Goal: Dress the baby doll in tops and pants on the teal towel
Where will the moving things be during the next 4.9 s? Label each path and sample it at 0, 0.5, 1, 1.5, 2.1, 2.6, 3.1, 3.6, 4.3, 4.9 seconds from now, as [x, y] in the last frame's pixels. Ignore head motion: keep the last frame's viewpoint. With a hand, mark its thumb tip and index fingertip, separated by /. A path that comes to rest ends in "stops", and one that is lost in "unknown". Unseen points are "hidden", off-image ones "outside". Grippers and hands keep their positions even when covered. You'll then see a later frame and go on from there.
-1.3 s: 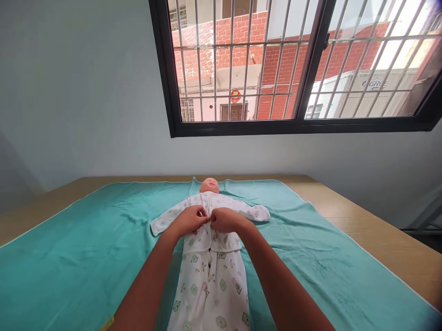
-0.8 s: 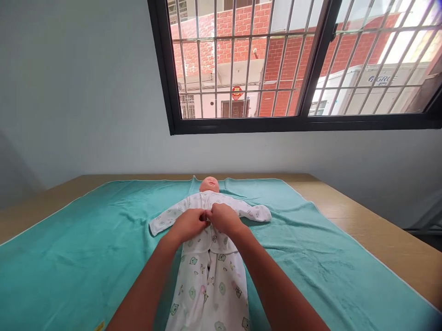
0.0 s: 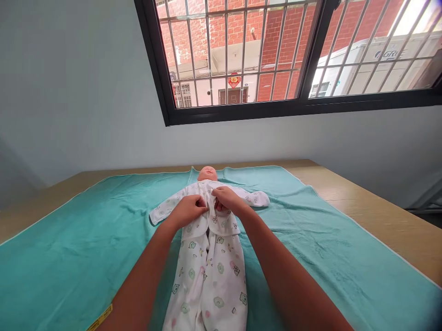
left hand: [207, 208]/[204, 211] [210, 206]/[203, 208] [210, 203]/[206, 206] [209, 202]/[206, 202] [209, 201]/[205, 200] [207, 200]/[205, 201] [203, 203]/[207, 199] [197, 201]/[201, 195] [206, 189]/[207, 192] [208, 187]/[208, 189]

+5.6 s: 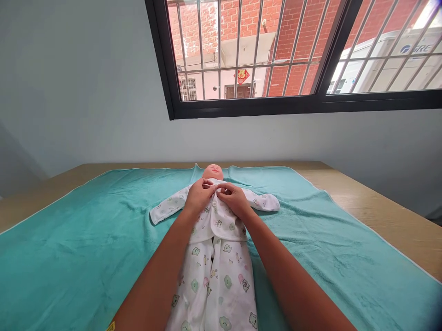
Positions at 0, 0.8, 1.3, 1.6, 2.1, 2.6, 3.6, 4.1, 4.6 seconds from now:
left hand: [216, 188]/[214, 186] [213, 189]/[212, 187] [207, 181]/[209, 182] [206, 182]/[210, 184] [208, 180]/[208, 184] [207, 178]/[208, 181] [207, 177]/[206, 176] stops
right hand: [220, 193]/[215, 189] [220, 193]/[218, 188] [216, 182]/[217, 188] [209, 181]/[214, 185] [216, 180]/[219, 182] [212, 178]/[213, 180] [208, 178]/[209, 180] [211, 179]/[209, 180] [208, 181]/[208, 180]

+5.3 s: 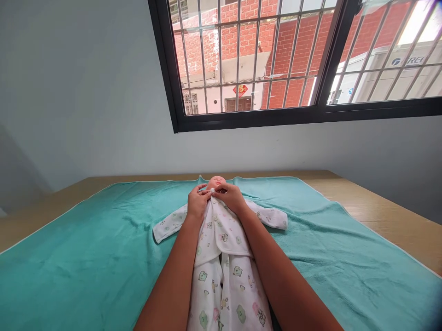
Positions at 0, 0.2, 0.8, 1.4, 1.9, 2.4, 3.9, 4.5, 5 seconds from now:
left hand: [215, 192]/[208, 185] [216, 192]/[210, 184] [214, 193]/[213, 185] [214, 192]/[210, 186] [210, 196]/[210, 190] [201, 203]/[205, 199] [144, 221]/[140, 218] [174, 227]/[167, 211] [193, 235]/[197, 218]
right hand: [213, 194]/[215, 194] [216, 190]/[216, 193] [217, 195]/[216, 198] [217, 194]/[213, 194] [220, 193]/[215, 194] [230, 199]/[223, 197] [290, 205]/[293, 207] [262, 220]/[264, 206] [254, 254]/[248, 225]

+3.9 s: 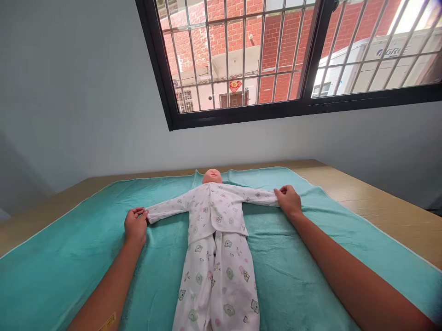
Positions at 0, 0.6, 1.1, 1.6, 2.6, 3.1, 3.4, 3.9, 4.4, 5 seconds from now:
white patterned baby pants: [217, 282] [217, 282] [217, 282] [217, 282] [217, 282] [217, 282] [217, 282] [217, 282] [217, 282] [231, 283]
left hand: [147, 211]/[143, 209] [173, 215]/[167, 202] [190, 217]/[193, 203] [211, 238]/[222, 219] unknown
right hand: [276, 190]/[279, 191] [252, 205]/[255, 192] [242, 229]/[237, 206] [225, 317]/[221, 316] [285, 288]/[288, 303] [292, 269]/[296, 279] [295, 270]/[297, 280] [295, 269]/[300, 280] [282, 264]/[288, 272] [257, 266]/[274, 273]

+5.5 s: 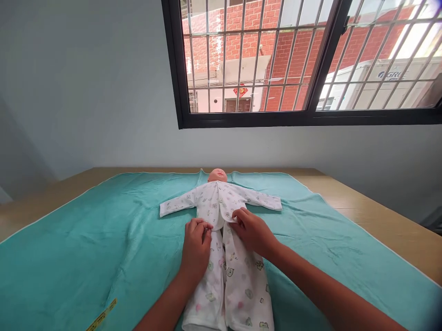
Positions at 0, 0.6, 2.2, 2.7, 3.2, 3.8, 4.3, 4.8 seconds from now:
teal towel: [222, 246] [222, 246] [217, 236] [211, 238] [217, 227] [222, 234] stops
right hand: [234, 223]/[235, 224] [242, 234]/[233, 231] [251, 185]/[248, 180] [274, 175]/[276, 173] [241, 177]/[239, 174] stops

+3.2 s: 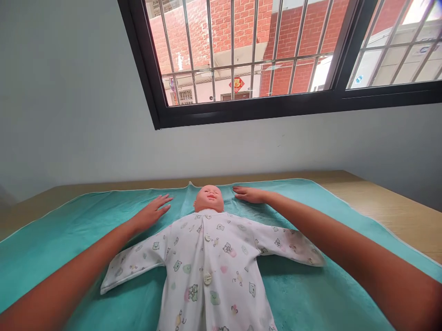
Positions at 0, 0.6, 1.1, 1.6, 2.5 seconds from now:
teal towel: [213, 271] [220, 274] [221, 278] [212, 285] [209, 283]
left hand: [164, 209]/[168, 202] [158, 197]/[158, 191] unknown

